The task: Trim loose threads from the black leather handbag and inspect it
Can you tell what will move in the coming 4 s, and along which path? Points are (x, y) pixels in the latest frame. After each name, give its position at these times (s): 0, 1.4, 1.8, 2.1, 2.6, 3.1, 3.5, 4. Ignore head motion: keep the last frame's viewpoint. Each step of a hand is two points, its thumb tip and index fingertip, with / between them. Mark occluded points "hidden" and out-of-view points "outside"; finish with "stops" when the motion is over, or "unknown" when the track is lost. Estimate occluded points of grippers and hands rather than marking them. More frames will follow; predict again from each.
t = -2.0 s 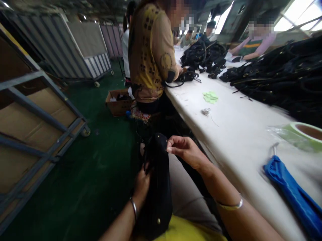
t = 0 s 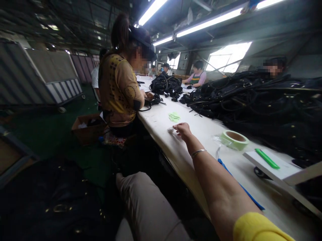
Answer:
black leather handbag: hidden hidden hidden hidden (28, 185) (23, 215) (65, 204) (66, 197)
right hand: (173, 123)/(174, 127) (174, 124)/(174, 126) (168, 122)/(168, 120) (131, 173)/(123, 142) (63, 190)/(66, 170) (63, 170)/(71, 172) (83, 159)/(89, 161) (84, 182)/(81, 176)

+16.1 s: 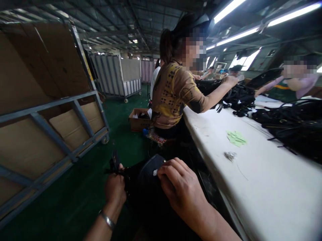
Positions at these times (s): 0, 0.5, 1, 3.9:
black leather handbag: hidden (151, 196) (155, 199) (163, 208)
small lighter with metal tip: (157, 173) (165, 174) (178, 177) hidden
right hand: (162, 175)/(159, 178) (165, 175)/(165, 181) (172, 173)/(170, 179) (204, 217)/(201, 185)

